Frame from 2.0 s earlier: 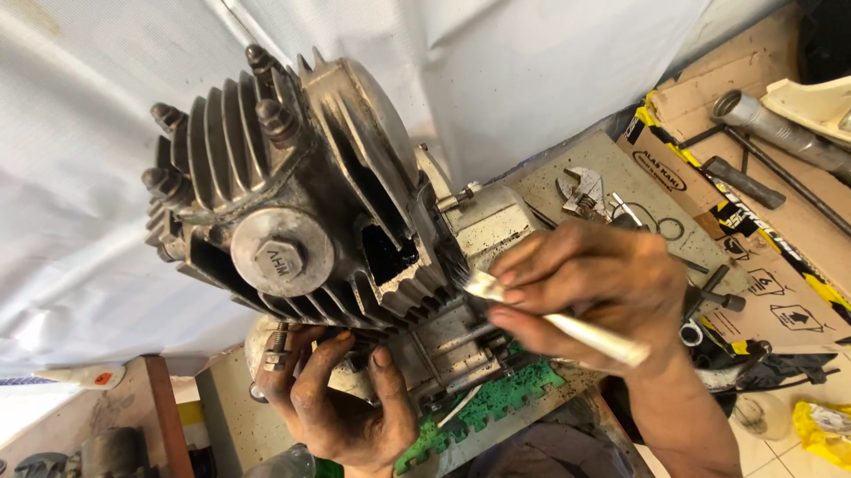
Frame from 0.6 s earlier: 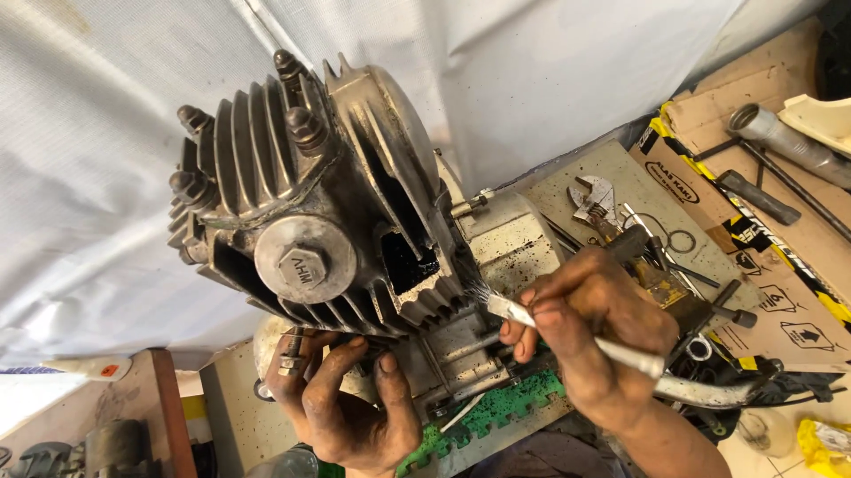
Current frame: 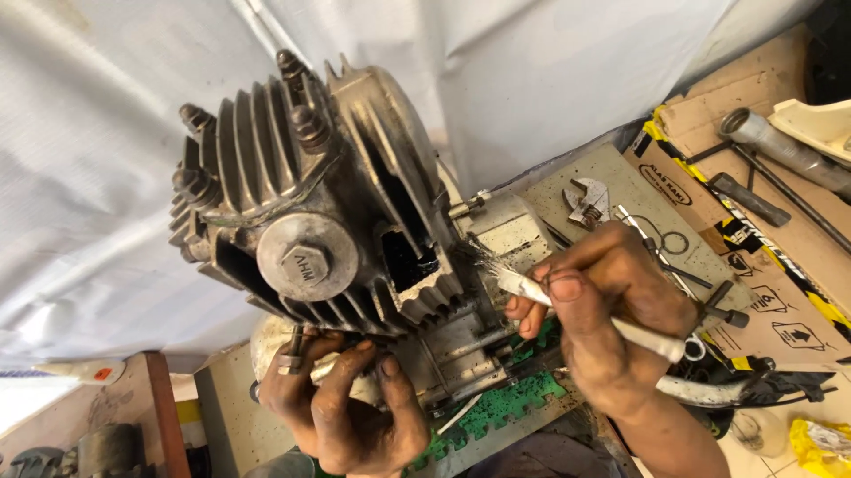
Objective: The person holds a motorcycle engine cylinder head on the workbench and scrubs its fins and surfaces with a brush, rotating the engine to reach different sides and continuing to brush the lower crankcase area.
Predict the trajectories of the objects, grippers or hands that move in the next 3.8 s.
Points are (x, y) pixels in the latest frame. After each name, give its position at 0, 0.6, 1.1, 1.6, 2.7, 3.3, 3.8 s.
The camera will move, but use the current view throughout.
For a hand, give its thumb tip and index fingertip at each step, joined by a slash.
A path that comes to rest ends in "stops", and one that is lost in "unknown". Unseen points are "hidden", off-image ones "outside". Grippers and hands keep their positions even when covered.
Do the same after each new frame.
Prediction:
white-handled cleaning brush: (578, 309) (563, 369) (609, 344) (575, 407) (617, 364) (578, 338) (581, 353)
left hand: (377, 357)/(362, 348) (401, 364)/(390, 355) (359, 367)/(333, 366) (418, 420)/(401, 424) (461, 338)/(455, 322) (469, 330)/(462, 307) (470, 323)/(458, 302)
right hand: (578, 290)/(560, 305) (544, 344)/(542, 360) (593, 309)/(582, 322) (557, 364)/(550, 380) (586, 318)/(581, 345) (565, 302)/(563, 326) (560, 313)/(555, 342)

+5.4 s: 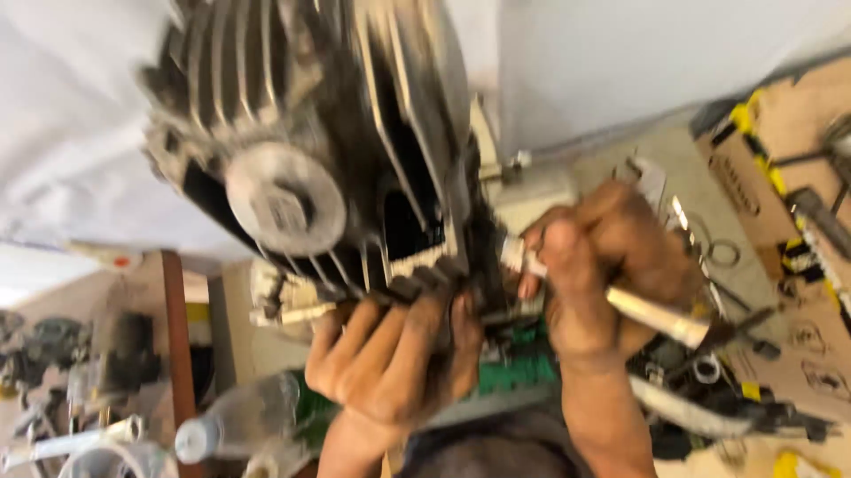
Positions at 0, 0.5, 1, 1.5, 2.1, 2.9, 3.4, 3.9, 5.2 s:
white-handled cleaning brush: (598, 289) (567, 328) (613, 280) (613, 305) (623, 286) (594, 225) (600, 248) (580, 267) (569, 232)
left hand: (455, 273)/(441, 265) (453, 282)/(442, 257) (455, 289)/(459, 242) (456, 292)/(456, 250) (452, 283)/(443, 248) (455, 285)/(453, 243) (431, 296)/(428, 256) (439, 298)/(440, 252) (447, 298)/(443, 261)
right hand: (591, 165)/(578, 213) (559, 268)/(550, 306) (591, 221)/(568, 259) (616, 240)/(585, 274) (623, 231)/(587, 266) (604, 158)/(580, 193) (599, 178)/(577, 220) (574, 190)/(550, 237) (562, 169)/(554, 213)

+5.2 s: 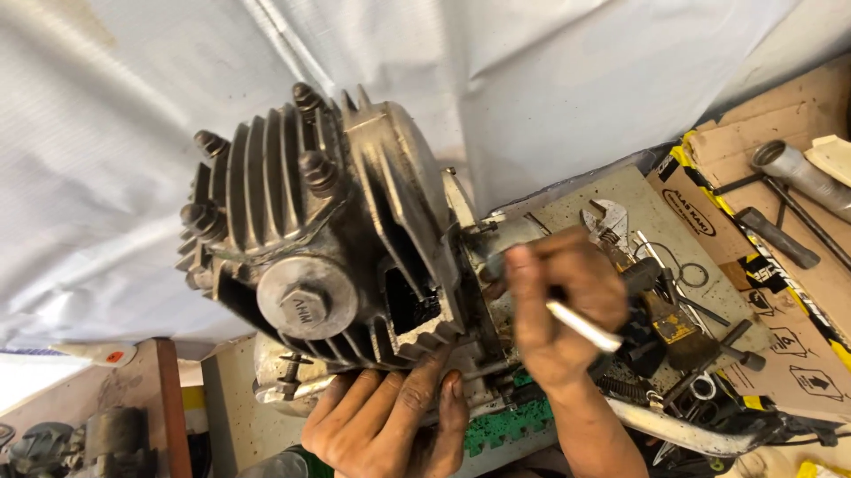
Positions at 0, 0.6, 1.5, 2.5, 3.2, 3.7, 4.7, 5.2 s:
white-handled cleaning brush: (543, 303) (553, 395) (438, 468) (420, 414) (352, 448) (314, 436) (295, 447) (270, 456)
left hand: (443, 374)/(436, 340) (426, 387)/(423, 353) (366, 405)/(344, 378) (330, 410)/(319, 393) (353, 406)/(317, 392) (334, 373)/(314, 357) (325, 376)/(309, 362) (319, 400)/(316, 386)
right hand: (528, 250)/(528, 286) (523, 329)/(509, 354) outside/(421, 465) (417, 439)/(407, 431) outside/(331, 461) outside/(463, 453) (486, 477)/(475, 455) (500, 474)/(484, 449)

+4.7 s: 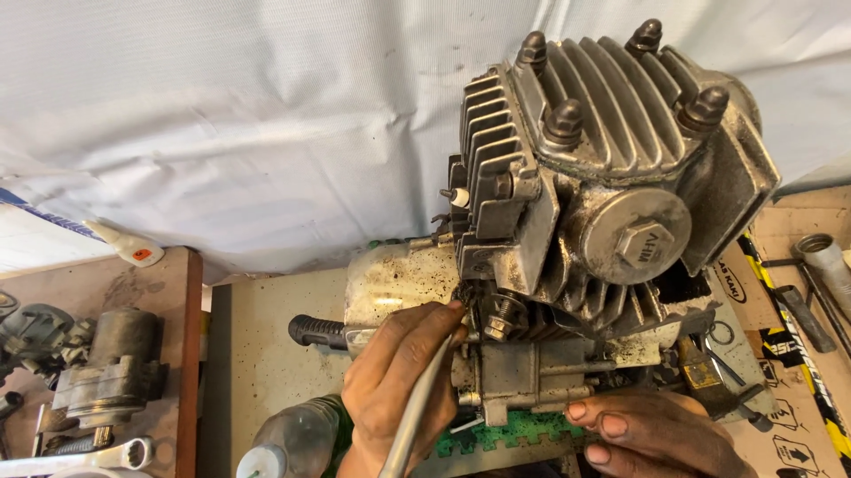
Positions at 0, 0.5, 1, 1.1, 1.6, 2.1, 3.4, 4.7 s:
white-handled cleaning brush: (423, 388) (399, 392) (468, 419) (495, 424) (583, 426) (680, 440) (688, 428) (697, 450)
left hand: (455, 323)/(453, 305) (451, 346)/(460, 330) (501, 385)/(495, 367) (519, 386)/(515, 361) (574, 427)/(593, 384) (520, 320)/(500, 304) (536, 367)/(543, 356) (656, 360)/(638, 309)
right hand: (593, 454)/(603, 429) (599, 454)/(604, 426) (595, 456)/(612, 432) (582, 458)/(593, 440) (554, 454)/(584, 436) (642, 425)/(702, 427) (651, 415)/(703, 415) (656, 423)/(698, 419)

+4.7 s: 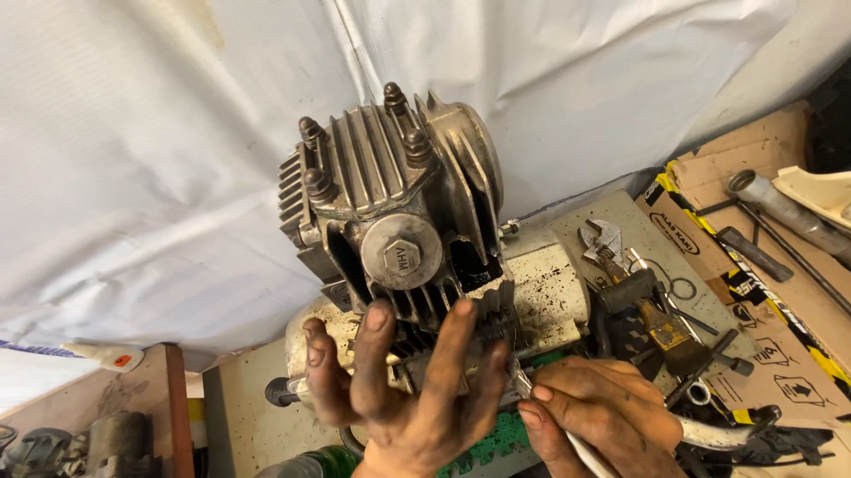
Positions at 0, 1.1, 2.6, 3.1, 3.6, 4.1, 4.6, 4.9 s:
white-handled cleaning brush: (552, 418) (560, 405) (499, 391) (490, 393) (560, 417) (614, 399) (584, 387) (616, 383)
left hand: (500, 347)/(462, 309) (402, 369)/(387, 352) (384, 366)/(376, 354) (385, 357)/(379, 346) (366, 371)/(359, 359) (347, 391)/(345, 377) (396, 388)/(391, 370) (406, 387)/(406, 367)
right hand: (521, 402)/(547, 391) (516, 409)/(541, 385) (488, 395)/(489, 382) (473, 416)/(479, 406) (538, 393)/(555, 413) (574, 382)/(578, 393) (574, 377)/(591, 383) (598, 367)/(607, 382)

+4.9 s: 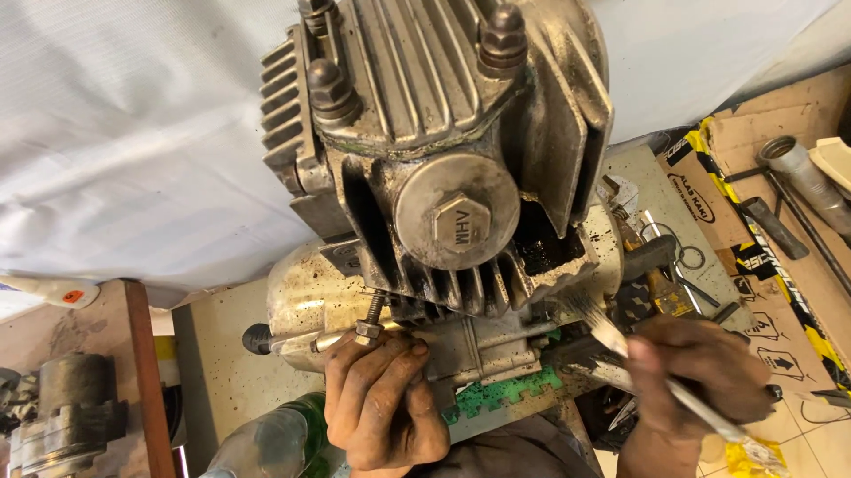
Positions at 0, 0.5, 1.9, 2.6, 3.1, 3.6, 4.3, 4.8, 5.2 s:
white-handled cleaning brush: (652, 374) (656, 407) (581, 436) (597, 418) (604, 402) (558, 412) (619, 398) (614, 396) (567, 385)
left hand: (414, 370)/(416, 348) (422, 366)/(421, 347) (407, 406)/(405, 390) (406, 390)/(406, 375) (448, 415)/(437, 378) (396, 387)/(394, 365) (394, 370)/(393, 339) (406, 371)/(407, 344) (409, 376)/(406, 357)
right hand: (634, 355)/(639, 372) (624, 374)/(644, 393) (542, 395)/(563, 419) (581, 385)/(600, 408) (593, 367)/(616, 393) (537, 387)/(563, 402) (570, 379)/(584, 390) (571, 363)/(583, 376) (536, 354)/(544, 363)

